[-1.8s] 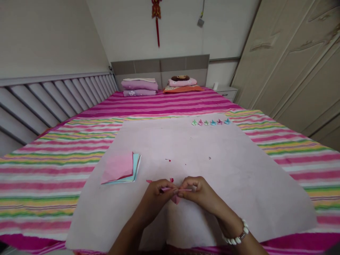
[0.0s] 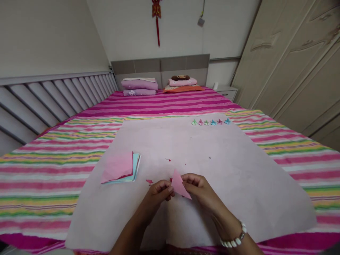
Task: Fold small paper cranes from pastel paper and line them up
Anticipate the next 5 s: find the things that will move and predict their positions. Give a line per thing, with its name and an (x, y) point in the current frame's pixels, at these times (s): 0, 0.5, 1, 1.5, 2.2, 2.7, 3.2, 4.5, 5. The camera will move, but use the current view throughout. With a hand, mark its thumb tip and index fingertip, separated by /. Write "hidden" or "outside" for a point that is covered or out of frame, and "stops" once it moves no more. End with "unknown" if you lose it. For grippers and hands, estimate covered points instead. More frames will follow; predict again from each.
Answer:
pink folded origami paper: (180, 186) (176, 177) (173, 181) (173, 181) (176, 184) (178, 183) (171, 184) (174, 183) (177, 182)
left hand: (173, 187)/(173, 193) (176, 179)/(179, 183) (175, 181)/(179, 183) (175, 182)/(179, 179) (172, 180)/(174, 176) (178, 193)/(177, 175) (172, 187)/(175, 177) (175, 188)/(178, 193) (181, 191)/(184, 201)
right hand: (180, 181)/(178, 184) (178, 180)/(176, 185) (177, 182)/(173, 184) (179, 182)/(173, 184) (181, 182)/(177, 178) (183, 180)/(179, 180) (179, 186)/(171, 185) (181, 176)/(177, 182) (179, 180)/(183, 188)

